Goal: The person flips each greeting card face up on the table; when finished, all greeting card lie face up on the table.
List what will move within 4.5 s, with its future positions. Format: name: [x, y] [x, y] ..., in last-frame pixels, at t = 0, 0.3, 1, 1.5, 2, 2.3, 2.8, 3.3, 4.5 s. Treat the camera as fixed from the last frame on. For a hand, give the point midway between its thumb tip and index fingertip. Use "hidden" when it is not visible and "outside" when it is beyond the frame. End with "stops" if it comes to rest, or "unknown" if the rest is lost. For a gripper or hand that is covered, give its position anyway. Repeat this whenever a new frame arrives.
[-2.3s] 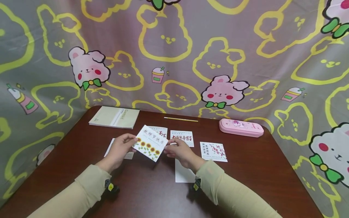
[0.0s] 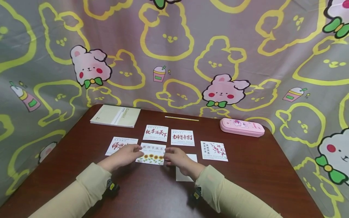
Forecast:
pink carnation greeting card: [184, 173] [184, 173] [184, 173] [184, 173] [188, 168] [188, 169] [188, 167] [190, 167] [194, 157]
left hand: [142, 152] [145, 152] [180, 161] [177, 174] [178, 174] [179, 175] [179, 177] [183, 172] [181, 154]
right hand: [164, 154] [172, 149] [203, 159] [201, 159] [199, 157] [199, 156] [200, 153] [194, 154] [191, 145]

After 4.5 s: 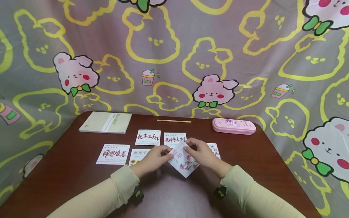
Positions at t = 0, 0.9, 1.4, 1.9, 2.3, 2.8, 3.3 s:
pink carnation greeting card: [184, 160] [179, 143] [178, 154] [177, 157] [178, 161] stops
left hand: [174, 157] [169, 153] [165, 154] [165, 158] [168, 162] [167, 160] [166, 166]
right hand: [184, 147] [191, 145] [191, 152] [189, 158] [190, 160] [189, 158] [187, 160]

